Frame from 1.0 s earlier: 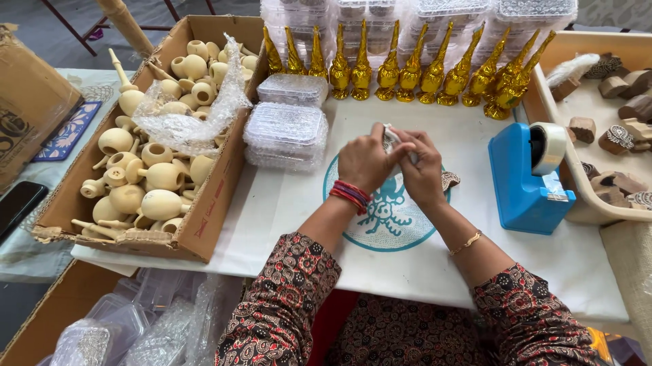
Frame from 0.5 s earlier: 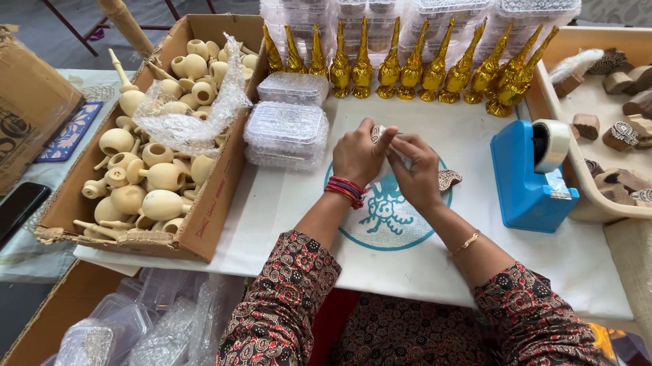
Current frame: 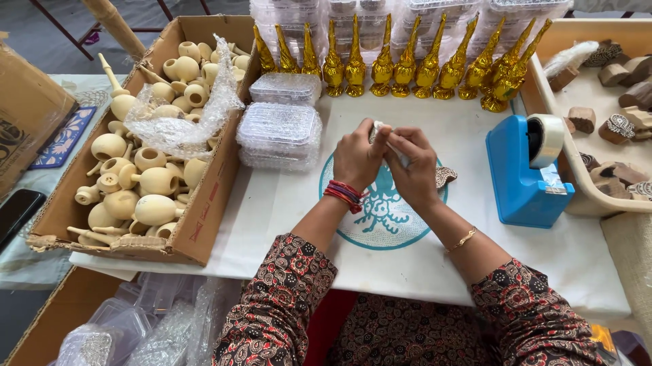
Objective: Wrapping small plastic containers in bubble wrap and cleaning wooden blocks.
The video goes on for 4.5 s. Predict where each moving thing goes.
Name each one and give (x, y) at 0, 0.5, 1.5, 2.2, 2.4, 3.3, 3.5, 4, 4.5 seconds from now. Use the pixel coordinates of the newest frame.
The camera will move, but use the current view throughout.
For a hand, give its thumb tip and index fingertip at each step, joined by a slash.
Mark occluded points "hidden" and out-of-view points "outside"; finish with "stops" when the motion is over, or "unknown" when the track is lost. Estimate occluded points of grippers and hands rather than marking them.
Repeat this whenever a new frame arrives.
white cleaning cloth: (391, 144) (387, 138) (481, 287) outside (482, 324) (387, 129) (392, 132) (387, 139) (387, 138)
left hand: (391, 126)/(378, 136) (397, 131)/(377, 133) (416, 154)/(377, 155) (418, 153)/(380, 155) (420, 148)/(384, 152) (384, 121)/(379, 136) (397, 133)/(393, 133) (389, 130)/(385, 138) (393, 134)/(382, 139)
right hand: (384, 147)/(382, 131) (384, 147)/(382, 129) (525, 320)/(511, 267) outside (498, 319)/(505, 300) (387, 153)/(383, 138) (398, 142)/(393, 128) (387, 150)/(383, 135) (390, 150)/(387, 133)

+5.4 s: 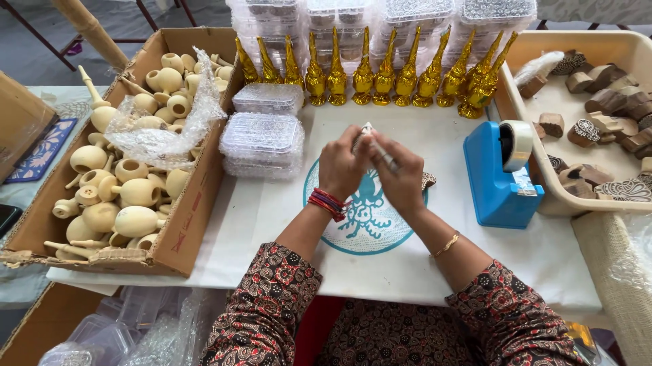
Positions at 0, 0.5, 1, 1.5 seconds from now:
white cleaning cloth: (381, 151) (397, 146) (388, 149) (377, 150)
small carved wooden printing block: (364, 133) (375, 146) (368, 140) (358, 136)
left hand: (376, 142)/(368, 141) (393, 152)/(382, 121) (361, 130)/(368, 131) (346, 127)/(358, 128)
right hand: (372, 147)/(371, 132) (391, 138)/(378, 137) (376, 151)/(374, 136) (362, 163)/(368, 134)

